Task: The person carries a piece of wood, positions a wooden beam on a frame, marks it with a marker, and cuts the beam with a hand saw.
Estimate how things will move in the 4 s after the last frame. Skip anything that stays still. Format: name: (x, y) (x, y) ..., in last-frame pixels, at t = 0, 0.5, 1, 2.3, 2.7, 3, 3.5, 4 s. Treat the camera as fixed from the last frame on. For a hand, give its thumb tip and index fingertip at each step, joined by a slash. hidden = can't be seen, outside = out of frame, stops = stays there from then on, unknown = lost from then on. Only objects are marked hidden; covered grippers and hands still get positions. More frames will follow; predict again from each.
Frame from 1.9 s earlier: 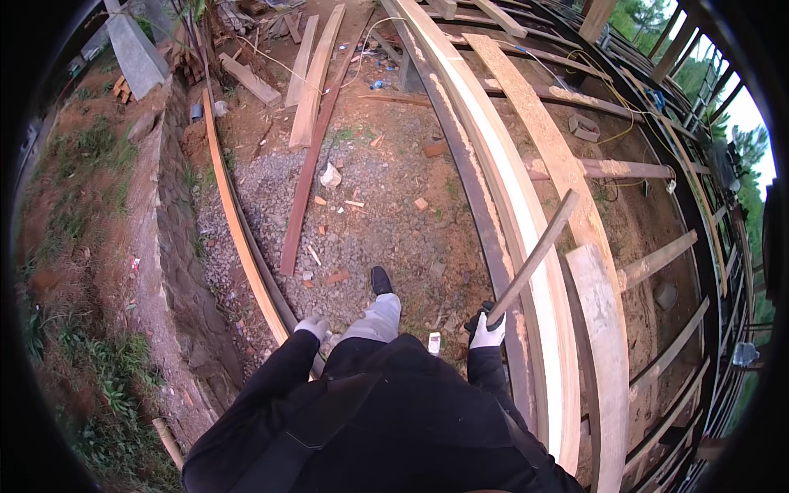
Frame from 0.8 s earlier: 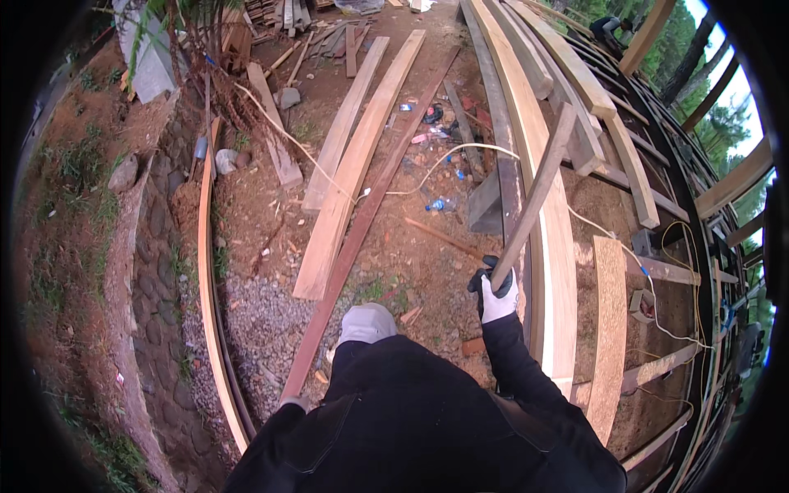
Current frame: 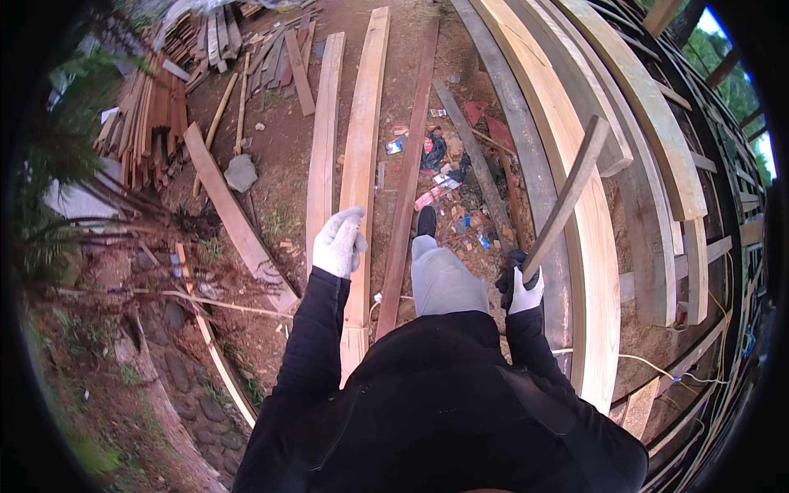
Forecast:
short wooden stick: (565, 200) (513, 46) outside outside outside outside outside outside
left hand: (354, 218)/(361, 212) (316, 182)/(312, 198) (330, 66)/(324, 76) outside outside outside outside outside
right hand: (510, 268)/(516, 257) (483, 71)/(484, 74) (447, 6)/(449, 8) outside outside outside outside outside

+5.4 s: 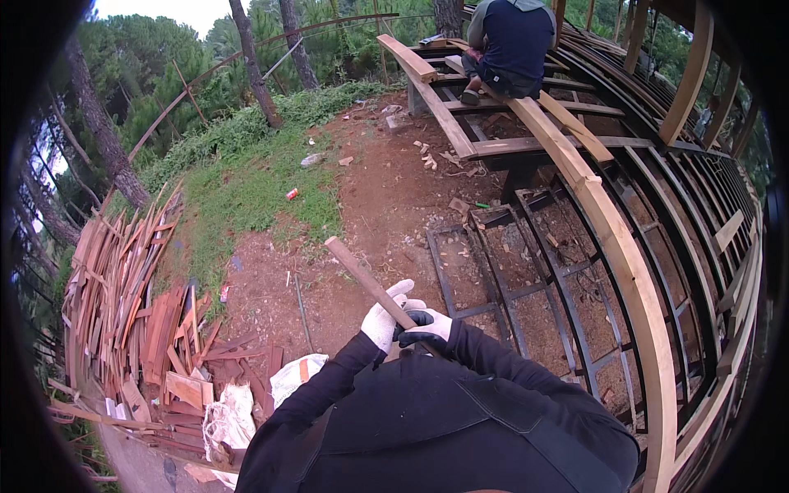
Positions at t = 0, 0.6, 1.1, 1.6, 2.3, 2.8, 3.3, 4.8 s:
short wooden stick: (372, 286) (334, 176) (340, 120) (362, 78) (443, 88) (438, 104) (435, 102) hidden
green marker: hidden (362, 194) (353, 132) (348, 93) hidden hidden hidden hidden
left hand: (400, 300)/(408, 286) (361, 206)/(369, 201) (359, 119)/(365, 122) (348, 87)/(353, 89) (382, 69)/(384, 69) (380, 64)/(382, 70) (390, 60)/(393, 68) (389, 54)/(394, 62)
right hand: (399, 340)/(393, 333) (356, 190)/(359, 189) (354, 128)/(356, 131) (368, 84)/(373, 87) (425, 92)/(431, 96) (436, 101)/(439, 108) (428, 104)/(431, 109) (412, 101)/(420, 108)

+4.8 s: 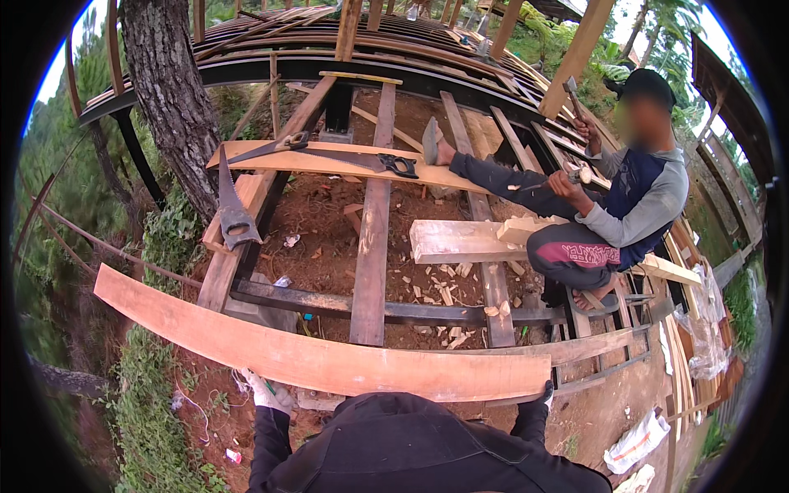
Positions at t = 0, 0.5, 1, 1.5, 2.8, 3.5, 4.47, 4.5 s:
short wooden stick: hidden (523, 401) (579, 348) (570, 351) (457, 450) (430, 429) (461, 426) (465, 420)
thick reddish wooden beam: (314, 362) (316, 352) (293, 334) (326, 336) (334, 293) stops
green marker: hidden hidden hidden hidden (314, 416) (408, 465) (470, 473) (474, 478)
left hand: (240, 366)/(270, 364) (242, 355)/(262, 360) (259, 337)/(269, 347) (258, 314)/(266, 330) (314, 396)/(321, 404) (402, 455)/(404, 450) (454, 481)/(453, 470) (460, 487)/(459, 476)
right hand: (549, 381)/(538, 370) (550, 374)/(544, 376) (560, 348)/(558, 367) (557, 345)/(565, 353) (446, 466)/(455, 466) (448, 456)/(446, 432) (476, 466)/(474, 438) (479, 464)/(477, 436)

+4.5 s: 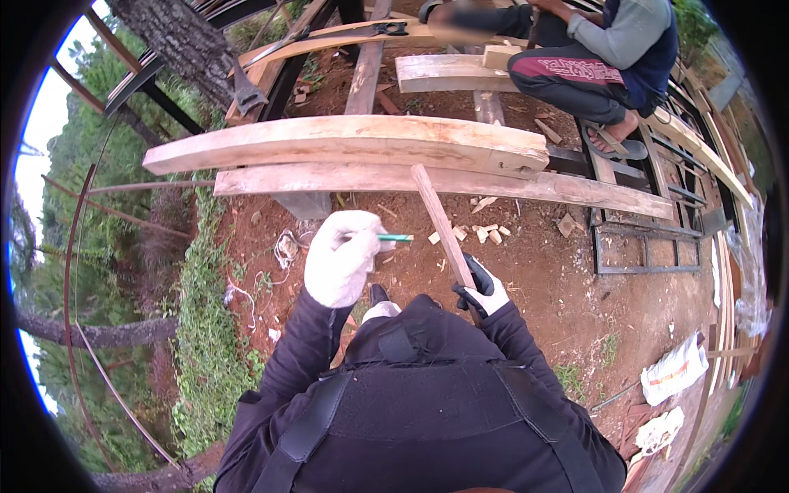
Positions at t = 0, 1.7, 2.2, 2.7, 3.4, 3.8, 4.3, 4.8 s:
short wooden stick: (444, 229) (501, 249) (503, 250) (542, 256) (460, 167) (387, 89) (372, 77) (374, 85)
thick reddish wooden beam: (345, 141) (345, 141) (345, 141) (345, 141) (345, 141) (339, 167) (325, 174) (321, 187)
right hand: (459, 288)/(464, 257) (486, 284)/(499, 269) (490, 288)/(502, 274) (523, 293)/(531, 284) (447, 227)/(467, 203) (393, 136)/(405, 112) (369, 111)/(381, 93) (369, 108)/(382, 93)

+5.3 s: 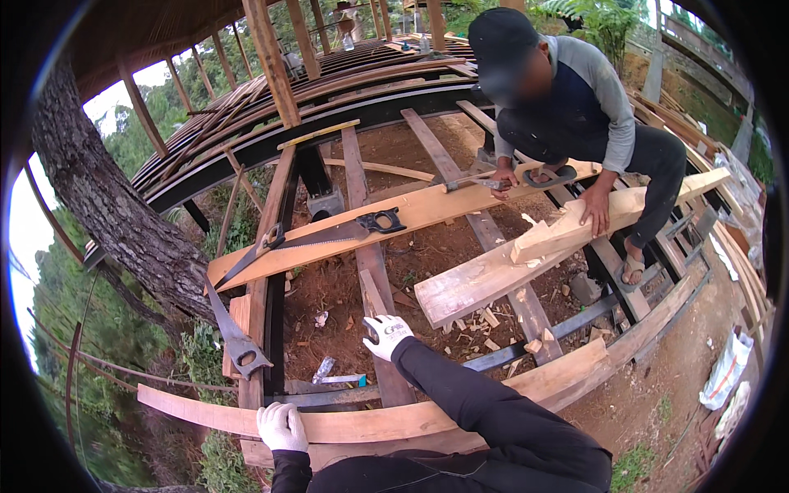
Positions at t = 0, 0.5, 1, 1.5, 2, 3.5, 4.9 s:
short wooden stick: (376, 308) (389, 328) stops
thick reddish wooden beam: (357, 426) (357, 410) (360, 413) (334, 417) (340, 416) (362, 399) (376, 400)
hand saw with gray handle: (233, 333) (233, 333) (233, 333) (232, 329) (231, 332) (587, 483) (588, 471)
left hand: (294, 413)/(293, 412) (315, 396)/(311, 401) (324, 406)/(325, 405) (262, 371)/(249, 357) (245, 356)/(237, 353) (515, 434)/(508, 397) (477, 395)/(469, 372)
right hand: (364, 339)/(366, 319) (371, 439)/(355, 402) (381, 440)/(373, 402) (389, 417)/(389, 390) (390, 403)/(400, 382) outside/(587, 487) outside/(604, 479)

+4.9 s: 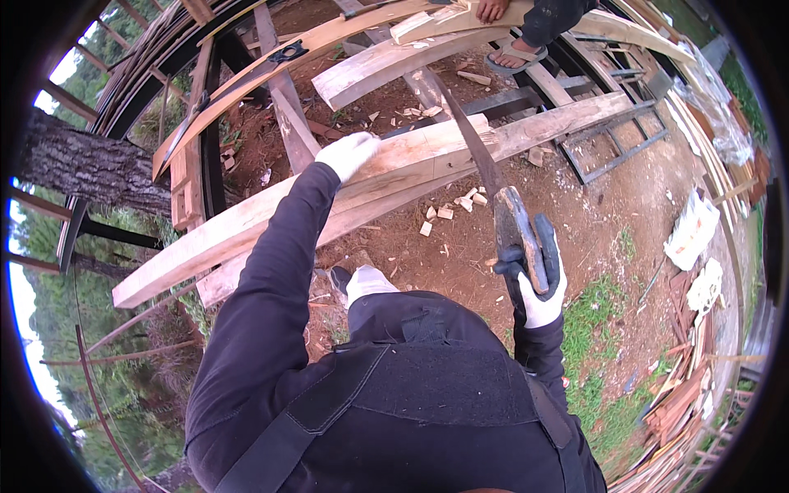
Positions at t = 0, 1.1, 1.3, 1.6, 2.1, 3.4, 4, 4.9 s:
hand saw with gray handle: (493, 185) (486, 216) (485, 212) (485, 210) (481, 215) (480, 220) (483, 237) (485, 224)
left hand: (373, 145)/(368, 132) (411, 167)/(400, 153) (432, 262)/(426, 244) (407, 308)/(402, 299) (363, 314)/(357, 318) (373, 322)/(368, 324) (368, 313)/(367, 310) (377, 310)/(370, 311)
right hand: (511, 267)/(532, 220) (505, 273)/(509, 262) (503, 270)/(507, 262) (510, 266)/(513, 256) (512, 263)/(516, 256) (491, 269)/(498, 259) (470, 294)/(483, 275) (497, 287)/(503, 275)

